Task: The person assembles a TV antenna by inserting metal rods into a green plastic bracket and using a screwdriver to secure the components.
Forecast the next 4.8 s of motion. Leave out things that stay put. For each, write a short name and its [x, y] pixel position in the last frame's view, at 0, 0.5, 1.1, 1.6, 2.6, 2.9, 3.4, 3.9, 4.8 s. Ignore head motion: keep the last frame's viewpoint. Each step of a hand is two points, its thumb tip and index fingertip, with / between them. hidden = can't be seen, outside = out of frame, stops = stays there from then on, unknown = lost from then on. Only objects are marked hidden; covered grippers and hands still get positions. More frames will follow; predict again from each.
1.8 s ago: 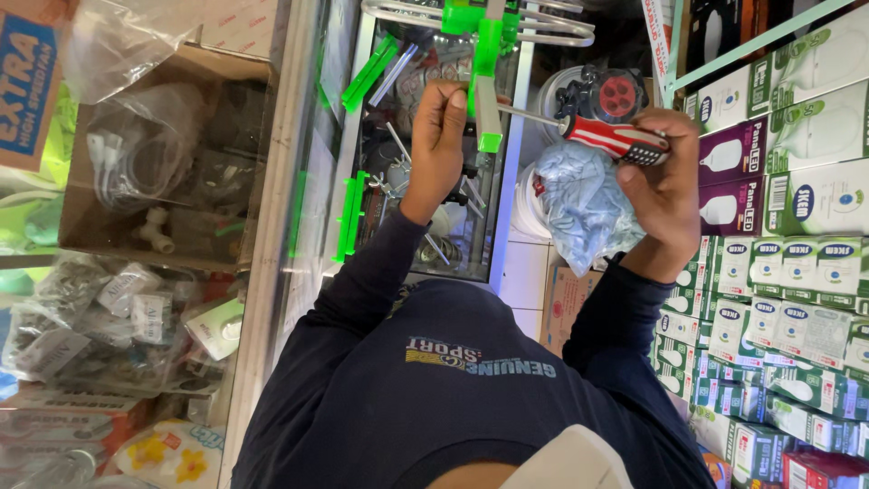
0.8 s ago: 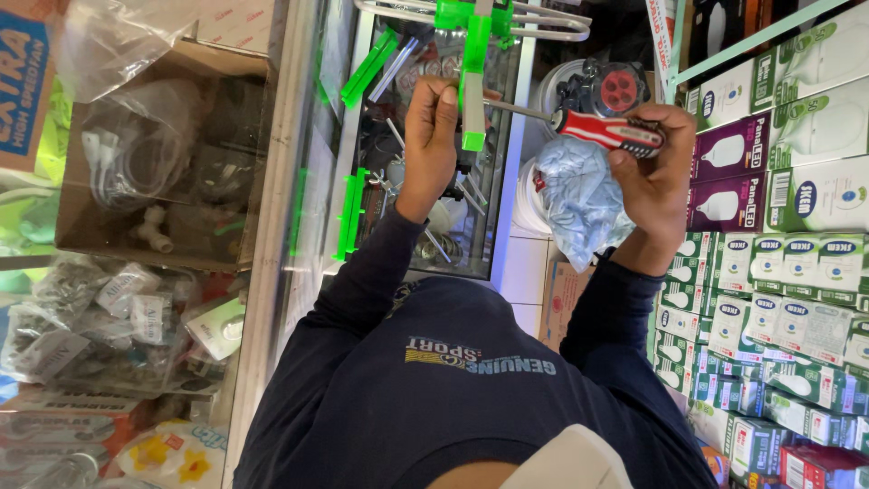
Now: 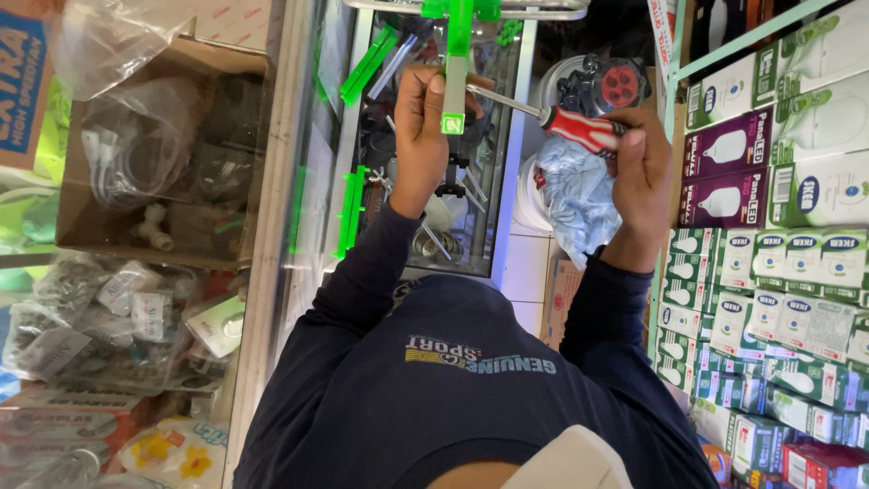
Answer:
stars-and-stripes screwdriver: [559, 121] [561, 110] [558, 113] [557, 113] [553, 131] [604, 154] [550, 152] [540, 163] [531, 167]
TV antenna with green fittings: [460, 9] [459, 14] [458, 18] [457, 20] [463, 26] [461, 46] [462, 68] [459, 82] [452, 93]
left hand: [438, 79]/[452, 82] [434, 81]/[448, 87] [434, 86]/[446, 91] [432, 88]/[446, 94] [437, 98]/[451, 99] [438, 114]/[453, 114] [427, 137]/[444, 141] [421, 153]/[433, 155] [421, 150]/[433, 154]
right hand: [629, 131]/[610, 122] [612, 135]/[620, 107] [611, 129]/[619, 108] [610, 122]/[622, 106] [599, 140]/[604, 126] [649, 165]/[637, 149] [583, 175]/[593, 153] [573, 182]/[584, 161] [563, 185]/[574, 166]

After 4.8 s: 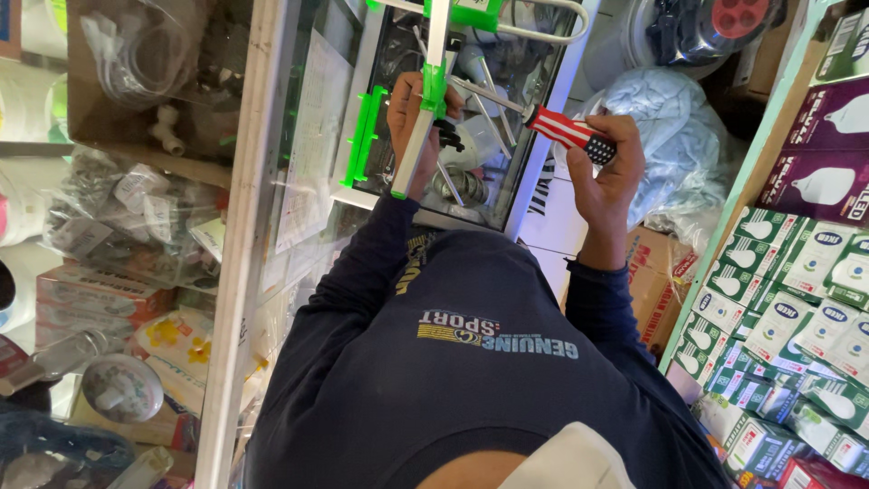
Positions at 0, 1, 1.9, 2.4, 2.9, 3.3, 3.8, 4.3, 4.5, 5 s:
TV antenna with green fittings: [462, 12] [463, 14] [436, 19] [442, 11] [443, 8] [441, 8] [446, 13] [453, 16] stops
left hand: [418, 83]/[433, 88] [423, 85]/[440, 91] [402, 84]/[406, 85] [413, 91]/[410, 84] [405, 77]/[410, 88] [406, 77]/[413, 84] [416, 80]/[419, 90] [421, 90]/[422, 88] [421, 89]/[420, 85] [421, 80]/[433, 92]
right hand: [575, 146]/[593, 125] [571, 152]/[588, 128] [570, 154]/[592, 124] [584, 150]/[596, 129] [578, 156]/[593, 128] [573, 155]/[594, 124] [581, 152]/[608, 125] [592, 139]/[611, 115] [578, 158]/[620, 126] [585, 153]/[610, 120]

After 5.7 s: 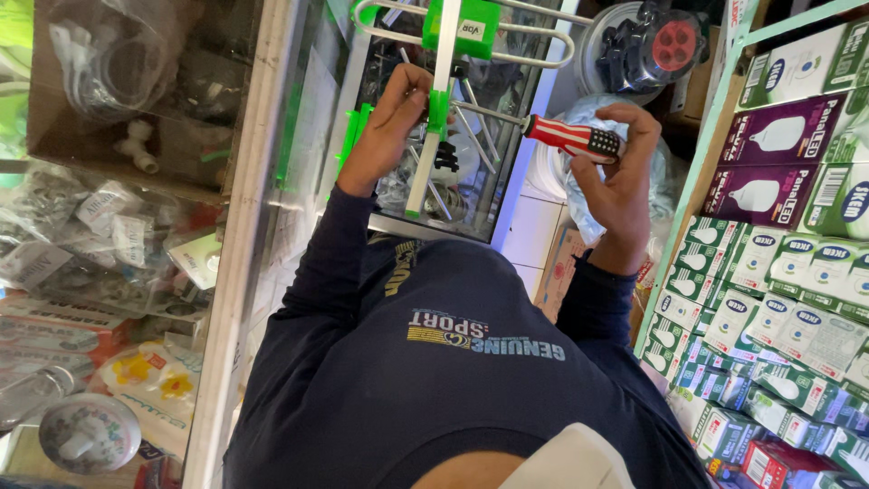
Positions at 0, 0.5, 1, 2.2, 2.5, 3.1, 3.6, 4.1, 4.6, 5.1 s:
stars-and-stripes screwdriver: [539, 128] [539, 129] [540, 128] [542, 134] [541, 136] [539, 142] [550, 149] [540, 141] [526, 142] [555, 141]
TV antenna with green fittings: [459, 27] [459, 29] [458, 32] [459, 35] [460, 36] [461, 38] [475, 28] [478, 4] [475, 25] [489, 26]
left hand: [421, 94]/[431, 94] [424, 99]/[435, 95] [426, 91]/[435, 102] [427, 94]/[435, 102] [428, 94]/[435, 102] [428, 100]/[439, 104] [444, 94]/[446, 96] [442, 76]/[450, 86] [434, 97]/[443, 98] [444, 92]/[457, 100]
right hand: [581, 162]/[613, 120] [580, 167]/[614, 128] [583, 156]/[615, 130] [606, 145]/[603, 123] [608, 154]/[608, 127] [581, 177]/[608, 136] [591, 171]/[602, 152] [588, 174]/[595, 148] [576, 162]/[576, 137] [584, 175]/[617, 147]

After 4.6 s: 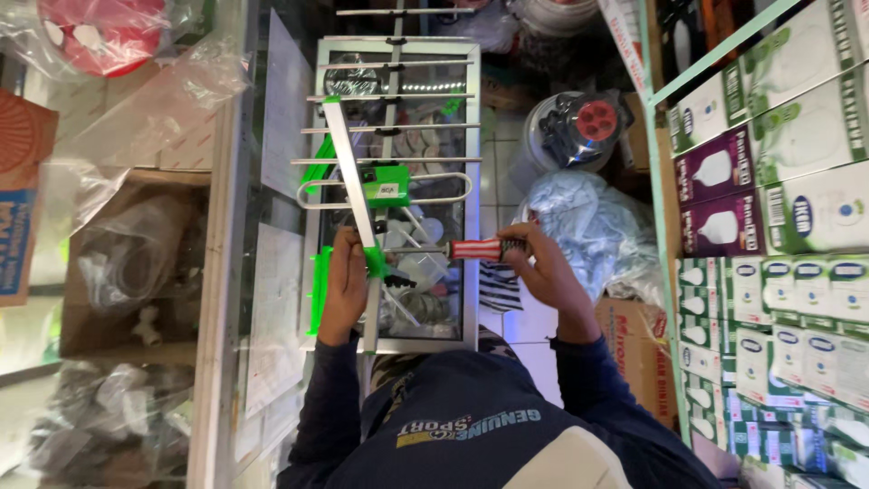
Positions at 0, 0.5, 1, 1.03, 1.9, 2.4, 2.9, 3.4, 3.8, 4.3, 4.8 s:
stars-and-stripes screwdriver: [459, 249] [473, 248] [475, 253] [474, 253] [473, 250] [475, 251] [475, 249] [475, 248] [476, 250] stops
TV antenna with green fittings: [376, 185] [385, 183] [390, 184] [389, 185] [386, 185] [388, 187] [388, 186] [389, 187] [391, 189] stops
right hand: [507, 253]/[501, 232] [510, 268]/[527, 238] [515, 268]/[523, 243] [515, 271]/[525, 246] [519, 256]/[522, 234] [512, 263]/[525, 240] [516, 259]/[526, 241] [511, 254]/[523, 232] [512, 263]/[528, 240] stops

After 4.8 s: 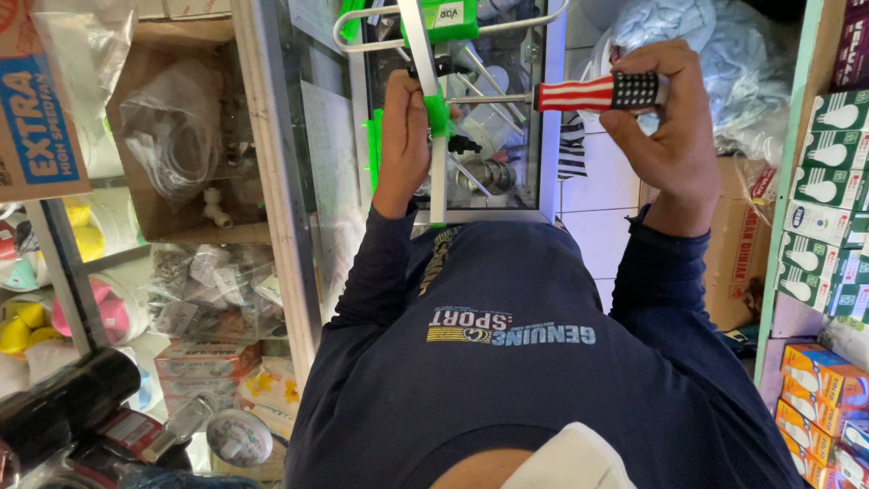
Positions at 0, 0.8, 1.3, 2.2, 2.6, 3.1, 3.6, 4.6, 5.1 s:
stars-and-stripes screwdriver: [555, 96] [549, 94] [551, 94] [547, 98] [550, 102] [547, 104] [549, 108] [579, 91] [507, 32]
TV antenna with green fittings: [440, 18] [437, 20] [438, 23] [436, 26] [440, 29] [436, 27] [439, 27] [396, 11] outside
left hand: [417, 92]/[429, 97] [410, 90]/[425, 96] [414, 95]/[426, 98] [409, 93]/[423, 99] [417, 96]/[429, 100] [413, 97]/[428, 100] [416, 96]/[428, 100] [395, 69]/[412, 62] [380, 131]/[402, 125]
right hand: [607, 110]/[634, 69] [604, 101]/[624, 72] [602, 108]/[629, 73] [601, 106]/[622, 75] [628, 90]/[623, 71] [599, 109]/[616, 85] [595, 117]/[612, 93] [605, 122]/[608, 108] [524, 73]/[538, 42]

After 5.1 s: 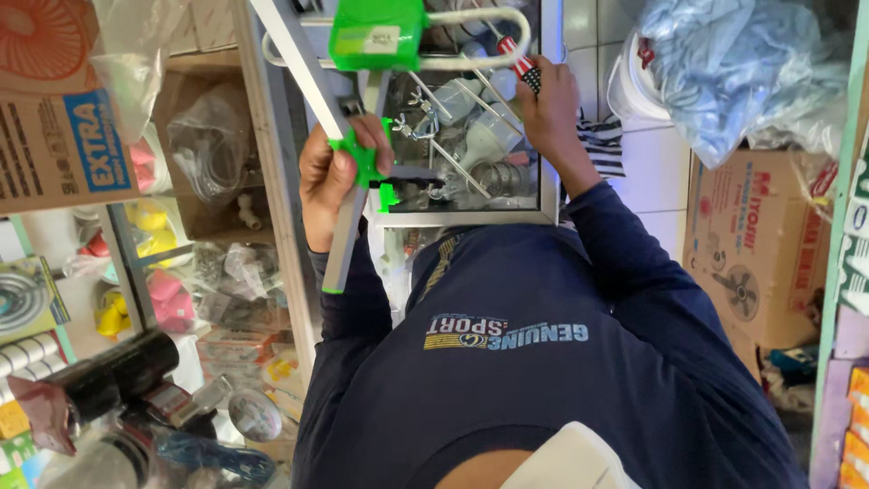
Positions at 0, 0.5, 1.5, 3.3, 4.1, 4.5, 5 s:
stars-and-stripes screwdriver: [508, 46] [489, 46] hidden [498, 53] stops
TV antenna with green fittings: [377, 33] [382, 64] [345, 176] [422, 107] [419, 79] [422, 89] [427, 91]
left hand: [342, 161]/[370, 152] [340, 188]/[373, 167] [303, 223]/[351, 198] [433, 243]/[442, 218] [419, 210]/[439, 194] stops
right hand: [521, 87]/[533, 57] [495, 72]/[513, 30] [546, 172]/[547, 153] outside [607, 16]/[606, 1] [603, 20]/[601, 3] [607, 25]/[594, 15]

